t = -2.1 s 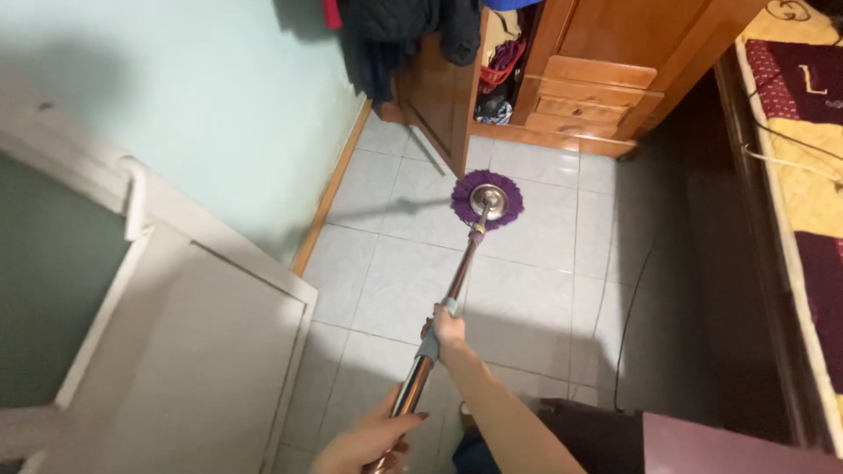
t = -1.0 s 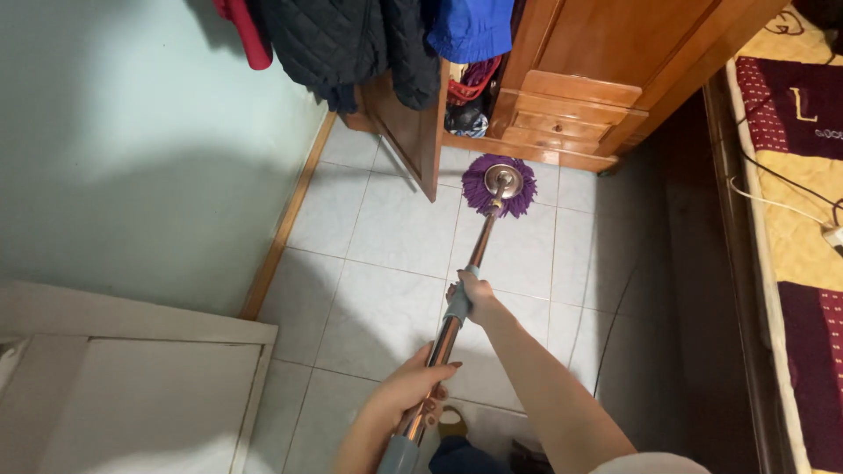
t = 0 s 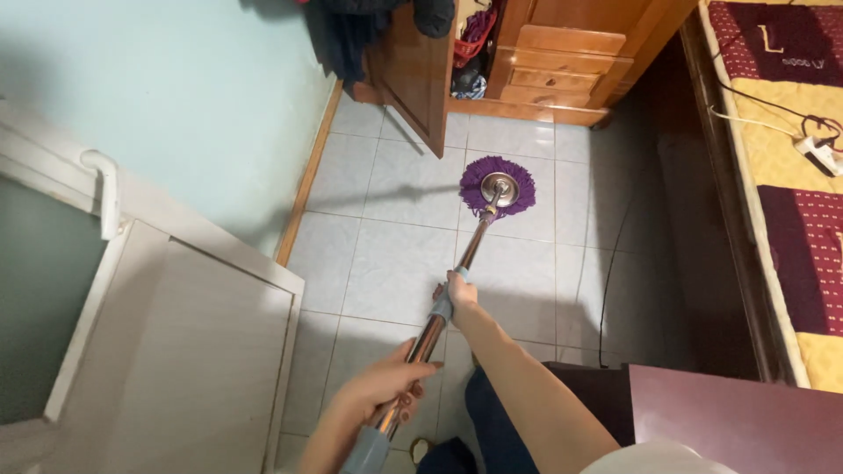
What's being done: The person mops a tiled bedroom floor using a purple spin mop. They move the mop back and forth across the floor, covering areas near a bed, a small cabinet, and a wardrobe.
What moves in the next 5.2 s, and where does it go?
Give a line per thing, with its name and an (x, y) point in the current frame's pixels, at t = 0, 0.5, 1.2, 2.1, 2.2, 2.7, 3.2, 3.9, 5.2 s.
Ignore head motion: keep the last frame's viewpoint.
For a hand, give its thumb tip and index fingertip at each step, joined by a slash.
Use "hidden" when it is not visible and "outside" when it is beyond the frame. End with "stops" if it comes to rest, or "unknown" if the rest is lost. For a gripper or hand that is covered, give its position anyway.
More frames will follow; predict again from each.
purple spin mop: (470, 253) (519, 178) (535, 177) (539, 202) (552, 189) (583, 149) (541, 197) (534, 226) (499, 267)
left hand: (437, 365)/(437, 350) (500, 255)/(496, 253) (516, 255)/(511, 253) (509, 286)/(502, 281) (527, 267)/(518, 262) (567, 208)/(564, 208) (499, 277)/(498, 274) (484, 311)/(480, 299) (420, 348)/(417, 333)
right hand: (449, 272)/(450, 280) (495, 209)/(497, 218) (508, 211)/(509, 218) (508, 231)/(507, 239) (522, 219)/(521, 227) (554, 187)/(554, 194) (511, 229)/(511, 236) (505, 248)/(505, 256) (476, 283)/(468, 291)

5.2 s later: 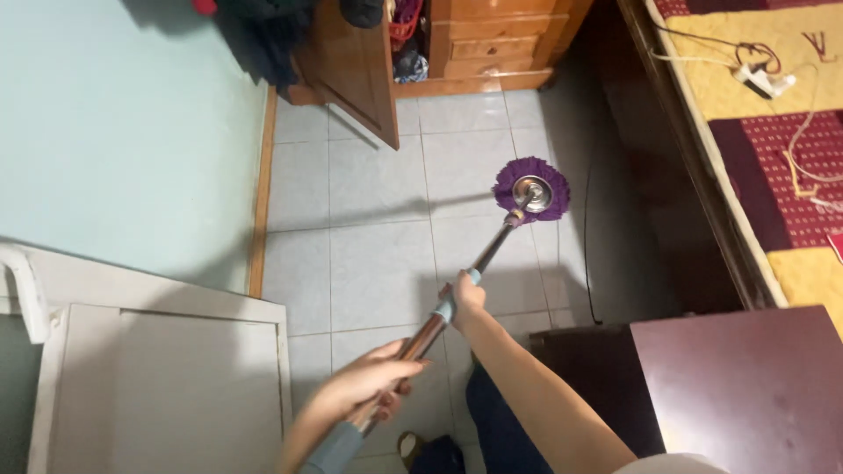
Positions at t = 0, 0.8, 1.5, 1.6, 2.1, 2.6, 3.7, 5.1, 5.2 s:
purple spin mop: (487, 255) (560, 185) (524, 242) (508, 271) (494, 309) (560, 232) (474, 323) (424, 252) (433, 230)
left hand: (429, 364)/(419, 345) (534, 262)/(532, 254) (466, 329)/(464, 314) (433, 370)/(434, 348) (405, 421)/(405, 376) (491, 286)/(494, 276) (345, 436)/(373, 380) (323, 348)/(343, 339) (347, 320)/(364, 313)
right hand: (465, 274)/(458, 283) (535, 210)/(536, 218) (494, 253)/(494, 264) (472, 276)/(470, 287) (457, 310)/(452, 313) (514, 245)/(515, 248) (434, 313)/(429, 316) (397, 264)/(397, 267) (407, 246)/(406, 250)

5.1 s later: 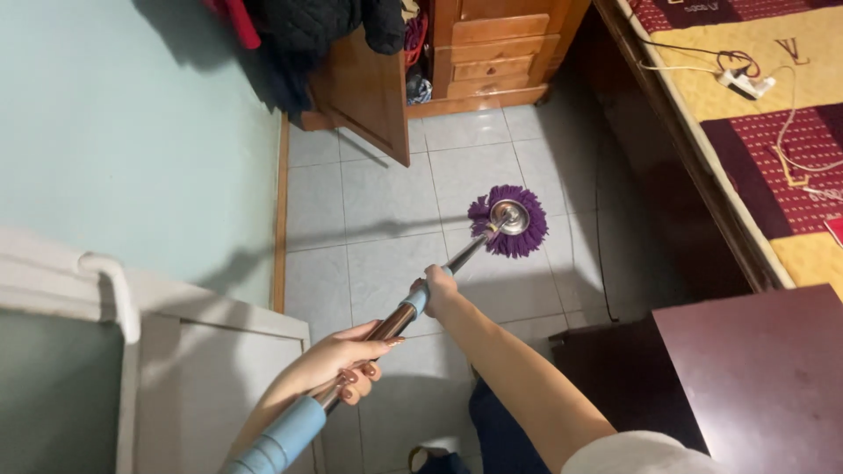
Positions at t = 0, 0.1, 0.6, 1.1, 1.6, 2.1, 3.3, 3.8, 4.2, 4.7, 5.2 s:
purple spin mop: (462, 257) (467, 236) (509, 167) (503, 237) (433, 370) (450, 262) (422, 349) (396, 405) (406, 273) (403, 258) (381, 427)
left hand: (390, 346)/(404, 338) (408, 320)/(419, 314) (499, 231)/(499, 226) (477, 331)/(479, 326) outside (419, 386)/(423, 374) outside outside (400, 401)/(397, 404) (400, 384)/(401, 382) outside
right hand: (430, 273)/(430, 276) (437, 256)/(435, 260) (485, 201)/(490, 202) (471, 260)/(473, 262) (393, 380)/(393, 381) (424, 293)/(425, 297) (395, 359)/(402, 360) (369, 413)/(375, 411) (390, 304)/(393, 307) (391, 289)/(394, 295) (357, 432)/(361, 431)

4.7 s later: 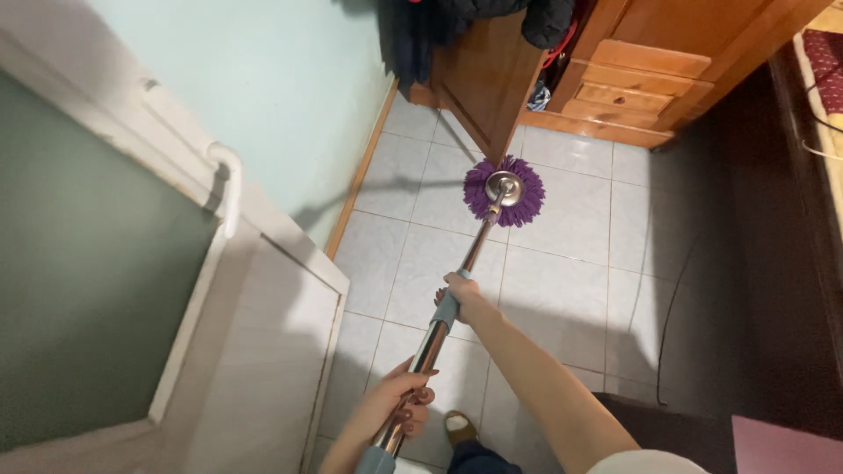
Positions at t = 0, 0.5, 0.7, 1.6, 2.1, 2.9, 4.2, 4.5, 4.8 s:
purple spin mop: (473, 253) (397, 409) outside (405, 286) (401, 296) outside outside outside outside
left hand: (431, 375)/(432, 373) outside outside (365, 430)/(365, 425) (366, 437)/(361, 447) outside outside outside outside
right hand: (445, 279)/(446, 286) (367, 402)/(371, 403) (337, 462)/(341, 459) (388, 312)/(391, 315) (385, 318)/(387, 325) outside (401, 468)/(405, 471) outside outside

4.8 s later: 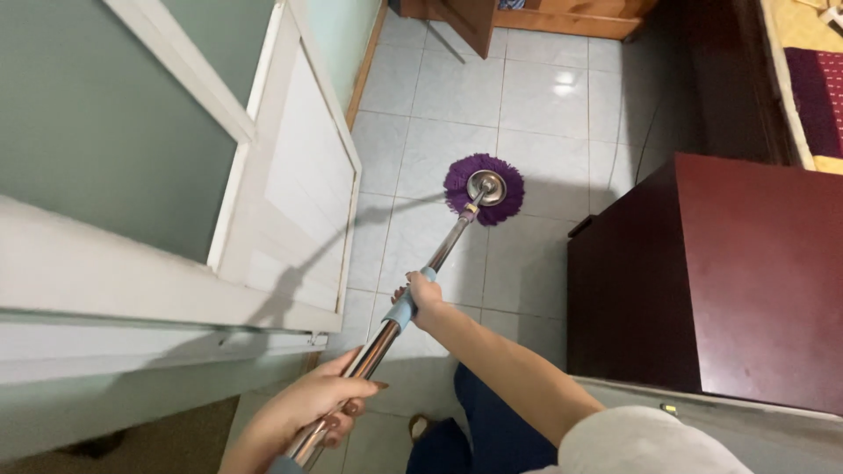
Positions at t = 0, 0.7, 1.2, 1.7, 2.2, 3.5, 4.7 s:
purple spin mop: (444, 252) (552, 133) (512, 179) (501, 198) (567, 143) (446, 215) (459, 243)
left hand: (378, 384)/(381, 356) (527, 201)/(526, 196) (447, 249)/(448, 251) (415, 267)/(423, 267) (509, 187)/(514, 187) (377, 300)/(378, 302) (423, 329)/(424, 321)
right hand: (410, 276)/(413, 281) (519, 169)/(520, 176) (477, 203)/(478, 211) (457, 218)/(458, 223) (524, 174)/(521, 183) (417, 232)/(416, 240) (438, 245)/(439, 250)

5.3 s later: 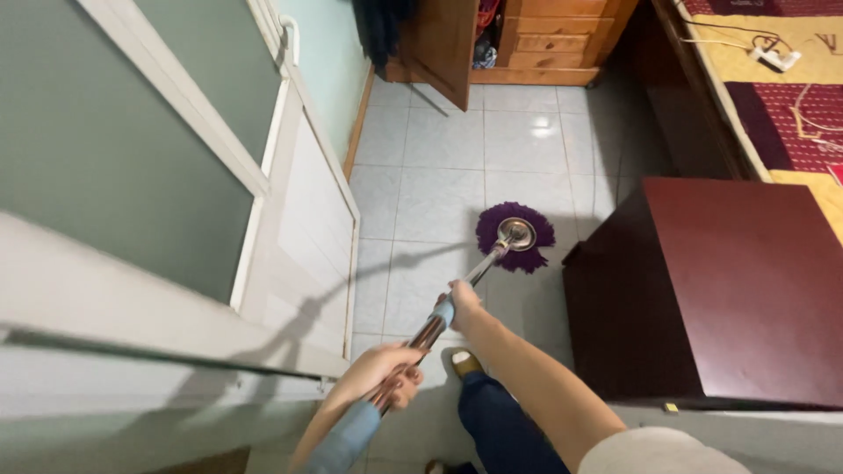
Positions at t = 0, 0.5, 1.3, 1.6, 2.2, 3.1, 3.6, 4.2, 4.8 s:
purple spin mop: (479, 271) (436, 180) (417, 183) (382, 221) (370, 171) (386, 90) (370, 162) (374, 135) (372, 64)
left hand: (425, 352)/(428, 354) (405, 252)/(407, 254) (395, 254)/(389, 267) (357, 303)/(354, 320) (365, 245)/(369, 260) (398, 143)/(403, 149) (387, 223)/(391, 240) (387, 192)/(394, 209) (384, 103)/(382, 117)
right hand: (451, 285)/(452, 289) (417, 216)/(419, 220) (399, 216)/(402, 219) (365, 252)/(368, 256) (361, 204)/(365, 212) (393, 120)/(388, 142) (363, 205)/(367, 212) (373, 173)/(376, 186) (372, 106)/(376, 116)

